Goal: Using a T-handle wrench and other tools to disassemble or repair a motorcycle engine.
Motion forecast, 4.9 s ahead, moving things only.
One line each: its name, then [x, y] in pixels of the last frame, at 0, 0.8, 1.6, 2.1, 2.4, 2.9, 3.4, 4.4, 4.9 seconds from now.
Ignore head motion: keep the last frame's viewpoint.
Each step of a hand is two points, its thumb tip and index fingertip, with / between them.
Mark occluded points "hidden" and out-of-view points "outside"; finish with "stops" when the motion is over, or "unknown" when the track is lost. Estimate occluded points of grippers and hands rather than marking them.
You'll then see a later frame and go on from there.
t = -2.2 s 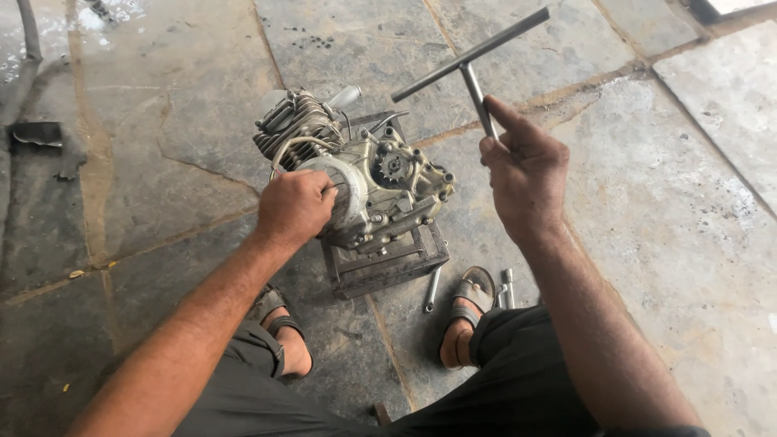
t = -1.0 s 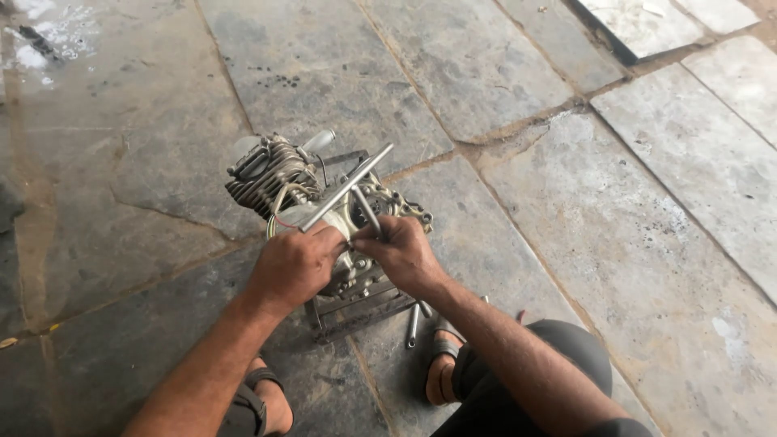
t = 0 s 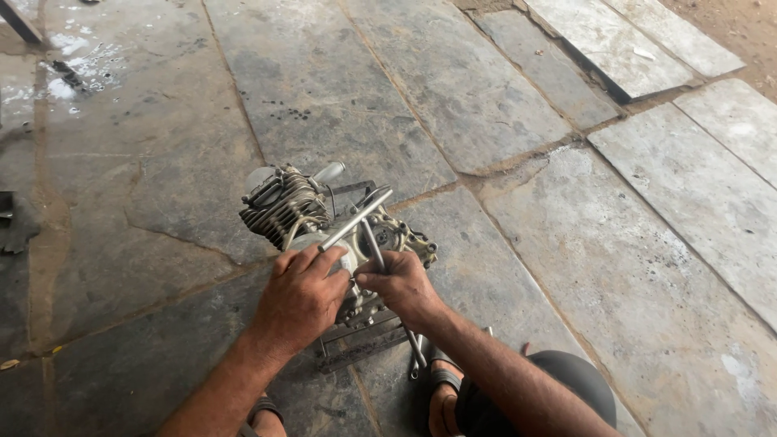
steel T-handle wrench: [376, 252] [394, 234] [371, 250] [364, 254] stops
thin metal pin: [353, 279] [324, 257] [324, 259] hidden hidden hidden hidden hidden hidden
left hand: [346, 284]/[345, 275] [321, 263]/[312, 269] [318, 265]/[312, 271] stops
right hand: [359, 279]/[359, 280] [392, 250]/[394, 244] [389, 270]/[373, 249] [387, 276]/[368, 254] [388, 275]/[369, 254] [390, 276]/[372, 255] [393, 281]/[372, 256] stops

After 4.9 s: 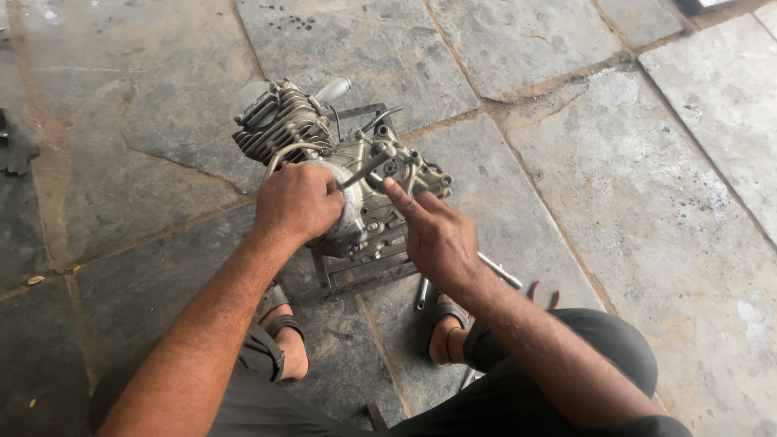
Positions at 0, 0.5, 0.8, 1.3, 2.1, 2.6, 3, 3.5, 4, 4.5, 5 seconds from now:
steel T-handle wrench: [381, 181] [385, 178] [384, 176] [393, 171] [392, 166] [369, 172] [364, 170] [365, 174] [370, 173] stops
left hand: [334, 195]/[328, 198] [334, 195]/[329, 198] [333, 195]/[328, 197] [335, 198]/[329, 198] [325, 195]/[321, 210] [325, 195]/[317, 209] [327, 192]/[318, 207] [320, 194]/[318, 207] [321, 189]/[318, 206] stops
right hand: [419, 207]/[390, 177] [417, 208]/[392, 177] [414, 207]/[392, 176] [418, 203]/[398, 172] [408, 198]/[398, 167] [412, 211]/[378, 172] [409, 211]/[374, 170] [408, 216]/[374, 174] [409, 215]/[379, 175] [407, 214]/[379, 172] [401, 209]/[379, 173]

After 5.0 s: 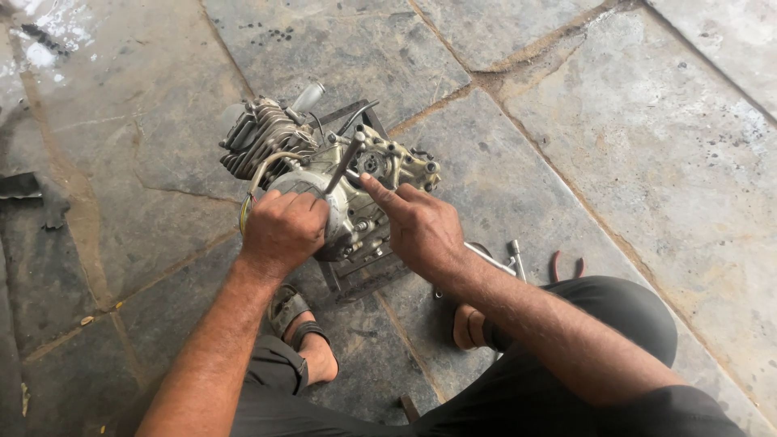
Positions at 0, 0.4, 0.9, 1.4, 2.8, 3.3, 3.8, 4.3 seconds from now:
steel T-handle wrench: [357, 177] [358, 177] [360, 176] [369, 167] [414, 151] [409, 153] [411, 152] [416, 159]
left hand: [312, 200]/[309, 219] [310, 202]/[310, 218] [309, 198]/[309, 218] [311, 198]/[309, 217] [295, 164]/[296, 160] [308, 175]/[305, 169] [314, 175]/[302, 156] [344, 198]/[323, 152]
right hand: [396, 207]/[364, 177] [395, 205]/[366, 176] [392, 204]/[367, 176] [394, 191]/[378, 167] [420, 175]/[415, 148] [415, 176]/[411, 147] [410, 175]/[410, 149] [396, 179]/[393, 172]

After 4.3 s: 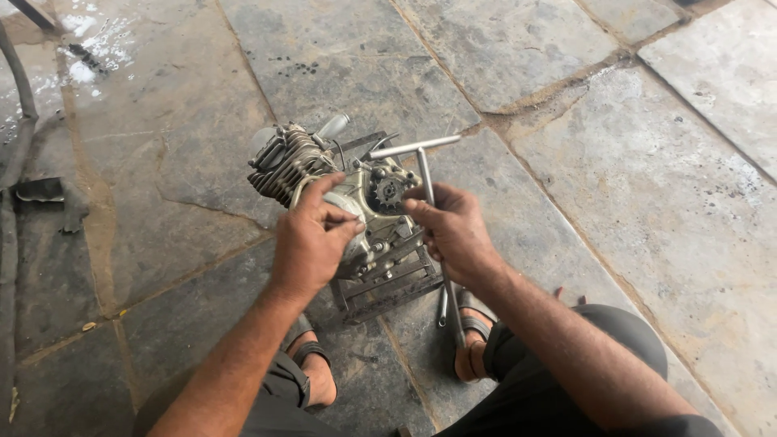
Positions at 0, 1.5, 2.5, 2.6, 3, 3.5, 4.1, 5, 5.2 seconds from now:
steel T-handle wrench: [429, 188] [411, 193] [416, 185] [409, 186] [395, 175] [372, 190] stops
left hand: [360, 220]/[343, 177] [374, 223]/[376, 211] [322, 209]/[319, 214] [326, 211]/[321, 221] [326, 214]/[325, 230] stops
right hand: [409, 205]/[406, 199] [395, 209]/[394, 220] [404, 203]/[405, 211] [409, 200]/[407, 201] [412, 204]/[399, 177] [402, 218]/[379, 190] stops

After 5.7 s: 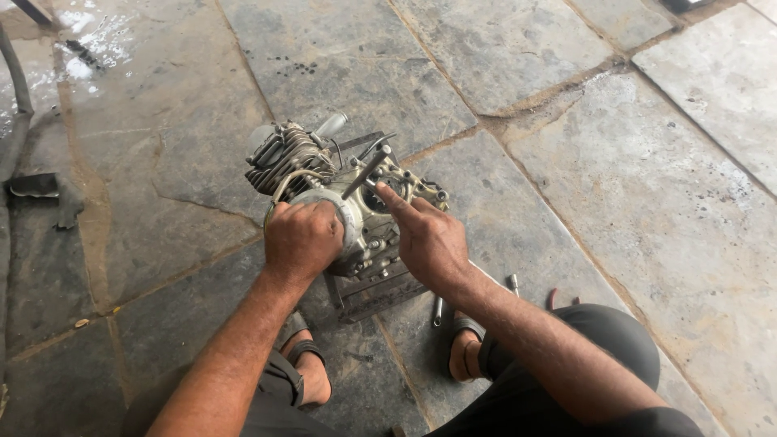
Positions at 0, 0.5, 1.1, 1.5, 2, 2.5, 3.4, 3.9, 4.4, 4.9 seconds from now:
steel T-handle wrench: [374, 186] [374, 186] [423, 179] [427, 182] [431, 182] stops
thin metal pin: hidden hidden [324, 187] [295, 170] [258, 158] [210, 191] [289, 200] [326, 205] [340, 200] [322, 196]
left hand: [324, 214]/[325, 227] [326, 215]/[325, 229] [322, 190]/[322, 194] [286, 172]/[290, 168] [256, 161]/[255, 165] [178, 157]/[188, 159] [344, 227]/[341, 223] [324, 213]/[321, 212] [341, 209]/[331, 208] [327, 205]/[307, 217]
right hand: [402, 213]/[381, 187] [404, 211]/[382, 187] [420, 197]/[421, 184] [420, 198]/[423, 184] stops

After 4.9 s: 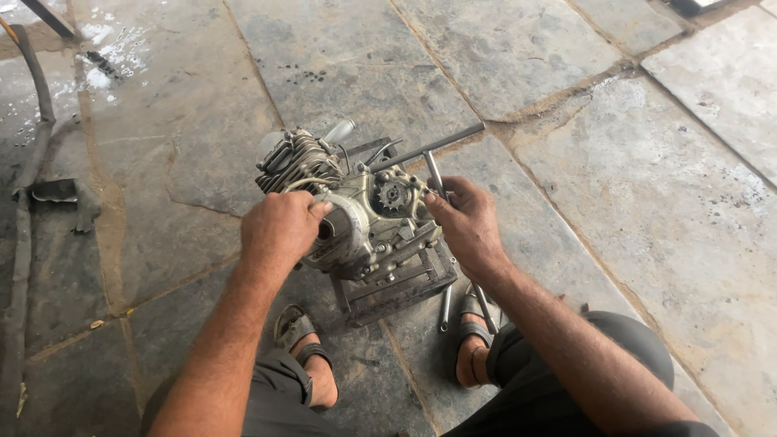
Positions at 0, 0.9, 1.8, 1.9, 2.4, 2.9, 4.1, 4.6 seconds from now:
steel T-handle wrench: [438, 181] [433, 184] [370, 206] [369, 204] [366, 210] [372, 206] stops
thin metal pin: [328, 200] [340, 218] hidden hidden hidden hidden hidden hidden
left hand: [332, 209]/[312, 221] [337, 222]/[330, 223] [339, 225]/[334, 223] stops
right hand: [427, 197]/[431, 185] [424, 201]/[426, 191] [408, 229]/[377, 202] [406, 228]/[377, 202] [409, 235]/[375, 204] [412, 233]/[379, 204] [407, 227]/[389, 198] [405, 227]/[384, 197]

